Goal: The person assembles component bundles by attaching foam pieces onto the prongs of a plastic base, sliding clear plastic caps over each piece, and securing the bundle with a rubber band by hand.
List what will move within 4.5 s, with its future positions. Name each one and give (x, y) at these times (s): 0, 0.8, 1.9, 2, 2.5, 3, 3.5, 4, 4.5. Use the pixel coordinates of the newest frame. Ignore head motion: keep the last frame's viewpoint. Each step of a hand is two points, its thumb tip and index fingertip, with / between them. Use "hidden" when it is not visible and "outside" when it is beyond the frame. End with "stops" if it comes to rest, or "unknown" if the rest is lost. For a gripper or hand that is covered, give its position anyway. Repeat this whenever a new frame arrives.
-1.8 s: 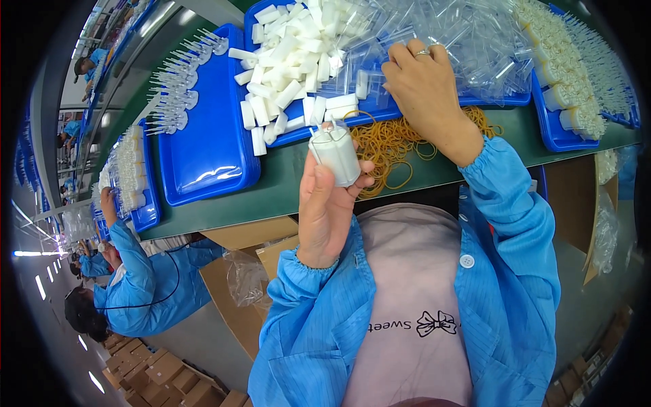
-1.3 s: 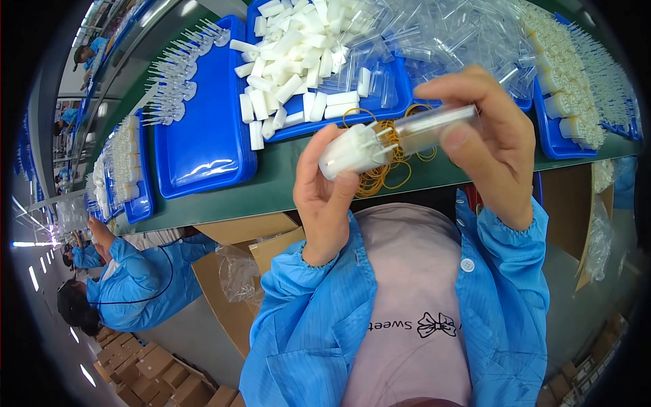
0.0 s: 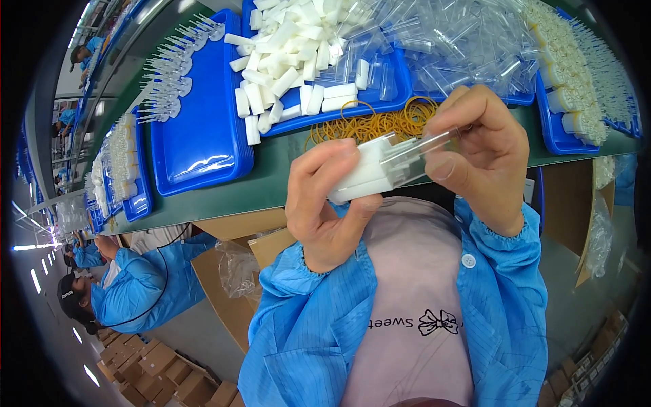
white foam bundle on pronged plastic base: (361, 170) (361, 171) (417, 169) (413, 170) (402, 161) (348, 143) (325, 132) (347, 141) (355, 166)
clear plastic cap: (419, 156) (416, 172) (421, 167) (419, 170) (410, 161) hidden hidden hidden hidden
clear plastic cap: hidden hidden hidden hidden hidden hidden hidden (357, 61) (416, 157)
left hand: (381, 191)/(353, 153) (372, 191)/(364, 160) (390, 183)/(428, 151) (391, 179)/(425, 151) (385, 169)/(410, 142) (343, 156)/(346, 122) (302, 147)/(314, 117) (350, 167)/(319, 127) (371, 195)/(341, 161)
right hand: (422, 174)/(433, 125) (406, 199)/(430, 147) (409, 203)/(419, 119) (408, 205)/(414, 125) (413, 186)/(407, 122) (389, 134)/(370, 72) (357, 64)/(340, 58) (381, 74)/(371, 51) (436, 134)/(448, 124)

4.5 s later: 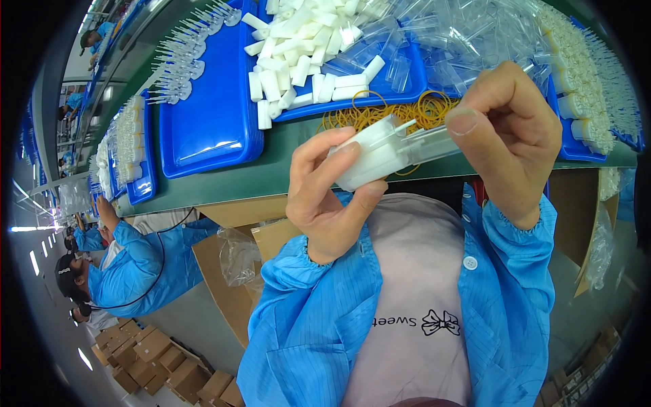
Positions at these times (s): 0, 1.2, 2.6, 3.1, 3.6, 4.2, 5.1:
white foam bundle on pronged plastic base: (368, 154) (382, 157) (414, 147) (424, 150) (413, 142) (384, 142) (340, 137)
clear plastic cap: (432, 143) (444, 162) (427, 136) (429, 132) (419, 140) hidden hidden
left hand: (382, 184)/(354, 147) (390, 181)/(384, 152) (387, 142)/(403, 111) (406, 153)/(436, 133) (369, 100)/(439, 112) (402, 123)/(415, 124) (344, 124)/(365, 102)
right hand: (452, 121)/(465, 113) (448, 141)/(462, 143) (431, 104)/(441, 106) (422, 193)/(426, 72) (411, 175)/(406, 108) (396, 195)/(369, 106) (387, 141)/(376, 80)

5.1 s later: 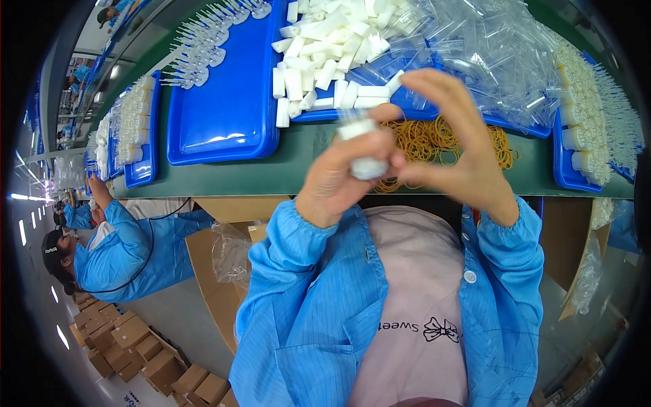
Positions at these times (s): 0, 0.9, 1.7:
white foam bundle on pronged plastic base: (362, 146) (406, 161) (396, 156)
left hand: (370, 133)/(389, 114) (418, 167)/(411, 137) (421, 170)/(410, 143)
right hand: (409, 155)/(408, 96) (415, 150)/(410, 151) (443, 213)/(450, 202)

